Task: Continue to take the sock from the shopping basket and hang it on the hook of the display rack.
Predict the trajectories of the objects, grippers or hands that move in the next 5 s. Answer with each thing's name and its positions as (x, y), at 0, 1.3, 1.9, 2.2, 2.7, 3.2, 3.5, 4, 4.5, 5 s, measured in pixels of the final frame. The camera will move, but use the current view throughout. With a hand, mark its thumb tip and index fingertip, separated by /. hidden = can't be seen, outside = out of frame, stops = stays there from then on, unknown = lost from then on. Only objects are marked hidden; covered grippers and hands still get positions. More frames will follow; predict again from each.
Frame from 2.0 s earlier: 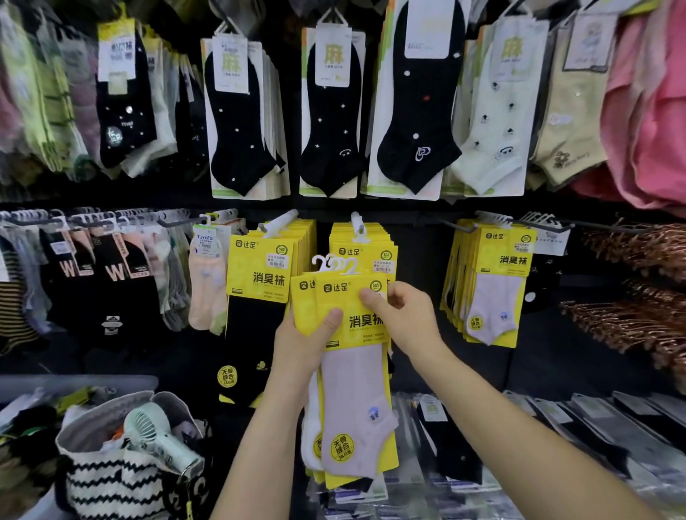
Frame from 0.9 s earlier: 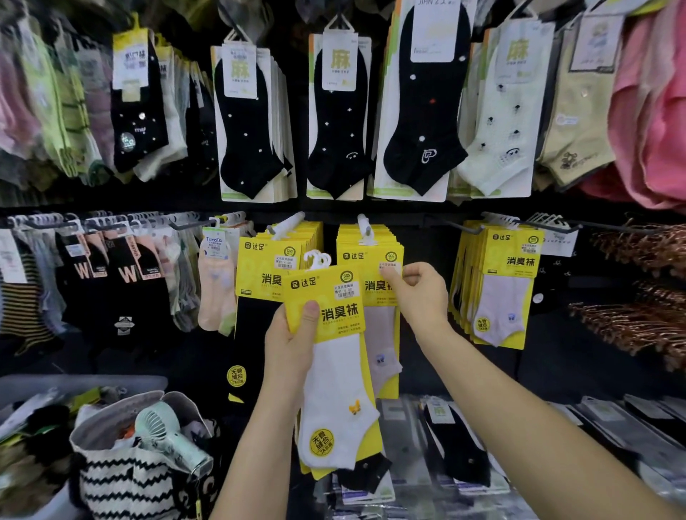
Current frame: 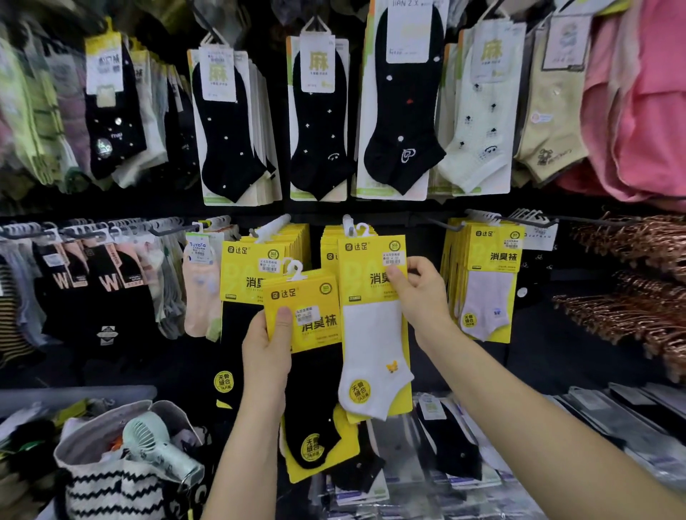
white socks on yellow card: (375, 326) (355, 261) hidden hidden hidden hidden hidden hidden hidden hidden
black socks on yellow card: (311, 371) (343, 373) (356, 325) (356, 316) hidden hidden hidden hidden hidden hidden
cream socks on yellow card: hidden (299, 395) (287, 372) (288, 375) (365, 343) (363, 321) (372, 322) hidden hidden hidden
lilac socks on yellow card: hidden hidden hidden hidden (305, 366) (303, 361) (328, 365) (360, 341) (355, 325) (356, 323)
left hand: (281, 304)/(290, 299) (298, 308)/(307, 303) (258, 312)/(269, 313) (264, 312)/(273, 313) (277, 310)/(287, 310) (274, 303)/(284, 308) (301, 305)/(311, 306) (332, 309)/(330, 299) (327, 302)/(316, 291) (334, 247)/(332, 233)
right hand: (389, 265)/(393, 265) (351, 293)/(353, 296) (367, 259)/(369, 263) (363, 271)/(380, 268) (376, 277)/(379, 279) (368, 261)/(373, 264) (376, 266)/(391, 265) (382, 272)/(378, 277) (369, 273)/(375, 279) (374, 246)/(362, 242)

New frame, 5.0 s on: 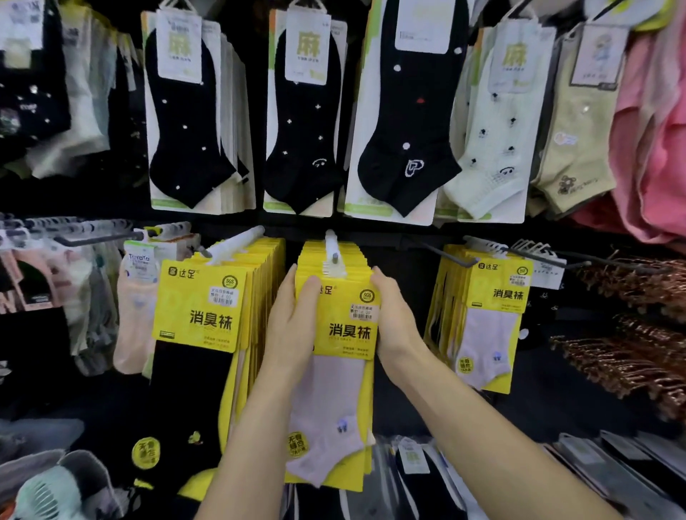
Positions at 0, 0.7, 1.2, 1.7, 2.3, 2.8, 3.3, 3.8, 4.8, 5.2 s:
lilac socks on yellow card: (334, 377) (326, 381) (331, 380) (328, 486) stops
left hand: (312, 275)/(311, 256) (314, 292)/(331, 280) (308, 323)/(325, 293) outside outside outside outside outside outside outside
right hand: (363, 277)/(348, 269) (349, 302)/(345, 286) (353, 334)/(357, 304) outside outside outside outside outside outside outside

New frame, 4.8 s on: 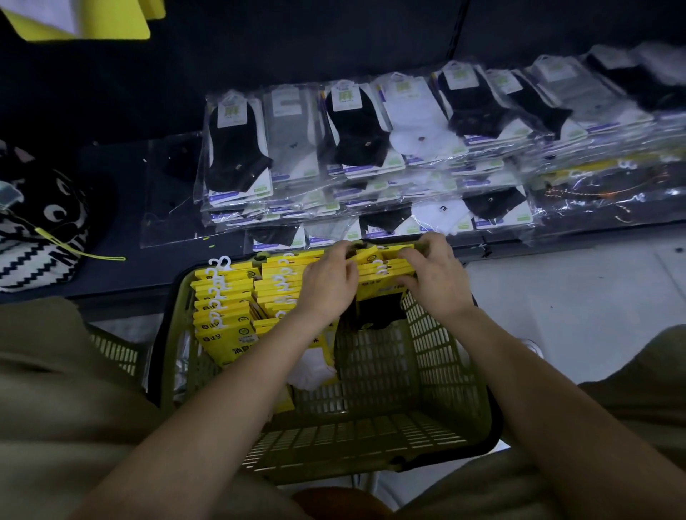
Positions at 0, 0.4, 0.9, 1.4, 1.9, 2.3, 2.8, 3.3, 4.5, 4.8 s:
black socks on yellow card: (384, 294) (385, 297) (381, 293) (384, 302) (361, 249) (247, 195) outside outside hidden hidden
left hand: (352, 260)/(351, 239) (354, 260)/(362, 250) (372, 281)/(355, 257) (372, 281)/(359, 247) (355, 227)/(337, 197) (235, 138)/(185, 88) outside unknown
right hand: (402, 283)/(403, 258) (401, 287)/(401, 265) (398, 282)/(399, 245) (390, 294)/(396, 270) (358, 192)/(383, 147) (236, 66)/(280, 64) outside unknown

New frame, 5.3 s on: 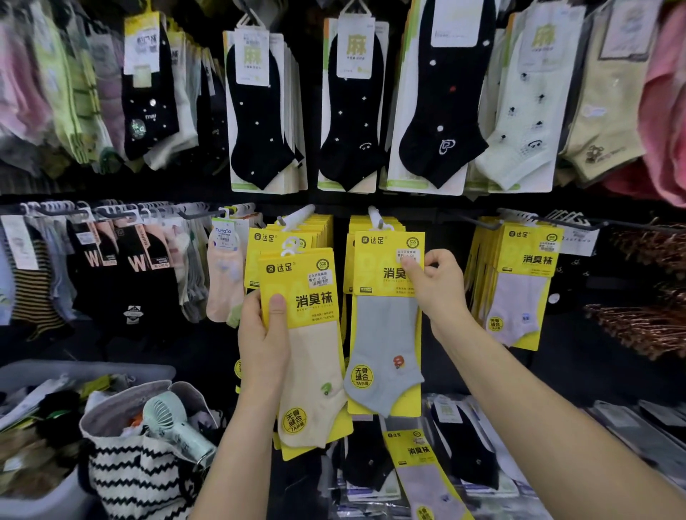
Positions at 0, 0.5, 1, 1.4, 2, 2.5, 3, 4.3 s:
grey socks on yellow card: (386, 324) (402, 316) (402, 322) (375, 315) (379, 247) (379, 247) (379, 247) hidden
cream socks on yellow card: (309, 350) (303, 348) (310, 349) (307, 352) (382, 358) (380, 356) (358, 320) hidden
black socks on yellow card: hidden hidden hidden hidden (333, 362) (333, 353) (291, 341) (379, 324)
left hand: (274, 294)/(279, 290) (269, 292)/(276, 285) (273, 292)/(279, 288) (272, 294)/(280, 290) (328, 303)/(327, 293) (352, 311)/(332, 293) (271, 296)/(267, 275) (261, 293)/(269, 279)
right hand: (406, 253)/(420, 263) (416, 247)/(426, 250) (401, 249)/(413, 250) (395, 260)/(407, 271) (389, 283)/(394, 282) (392, 242)/(389, 247) (384, 213)/(380, 222) (407, 237)/(404, 251)

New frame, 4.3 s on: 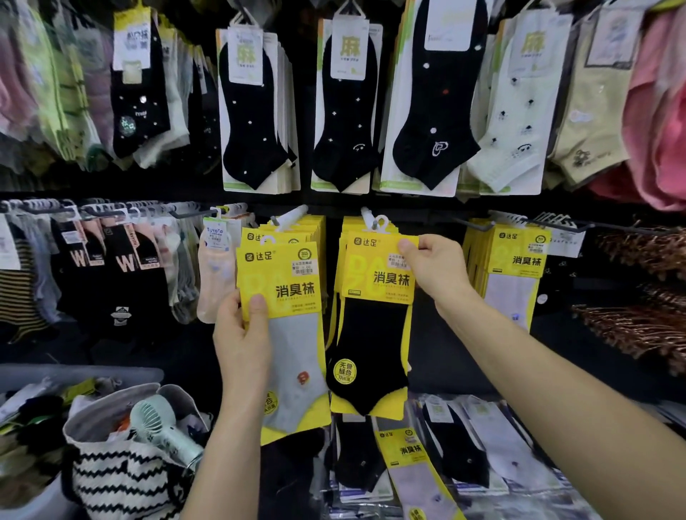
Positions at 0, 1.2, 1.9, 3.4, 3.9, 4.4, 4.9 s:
black socks on yellow card: (372, 324) (443, 345) (478, 321) hidden hidden hidden hidden
grey socks on yellow card: (287, 341) (326, 363) (426, 359) (469, 313) (469, 299) stops
left hand: (254, 293)/(262, 279) (304, 305)/(312, 304) (403, 305)/(414, 301) (459, 279)/(440, 258) (370, 330)/(347, 297) (362, 429)/(330, 407) (389, 488)/(366, 474)
right hand: (401, 237)/(398, 252) (480, 262)/(473, 274) (502, 247)/(505, 246) (485, 272)/(498, 250) (392, 328)/(395, 296) (422, 438)/(421, 425) outside

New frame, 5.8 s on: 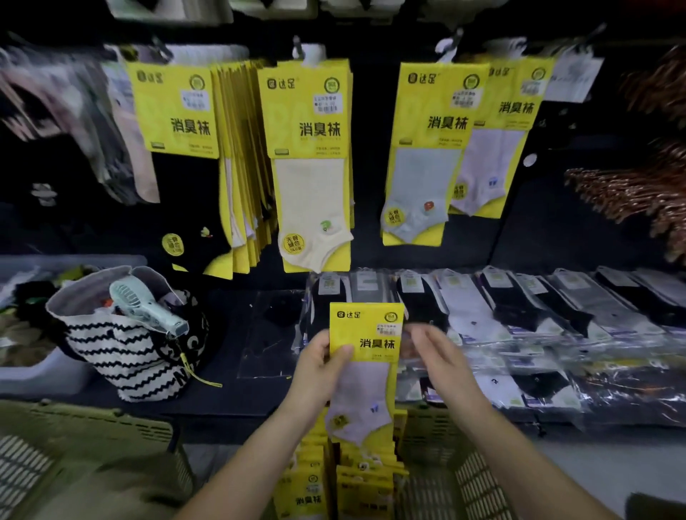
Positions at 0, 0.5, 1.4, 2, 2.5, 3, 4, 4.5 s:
lilac socks on yellow card: (362, 375) (303, 214) (300, 181) (296, 191) (291, 189) (292, 186) (298, 223) (302, 253)
left hand: (347, 347)/(354, 334) (287, 157)/(286, 145) (279, 128)/(281, 96) (275, 140)/(278, 109) (266, 133)/(272, 108) (268, 127)/(276, 106) (278, 148)/(286, 138) (286, 182)/(292, 166)
right hand: (402, 332)/(395, 328) (349, 105)/(344, 92) (331, 89)/(328, 67) (337, 92)/(332, 70) (330, 96)/(328, 59) (332, 93)/(333, 65) (345, 156)/(345, 121) (359, 179)/(351, 163)

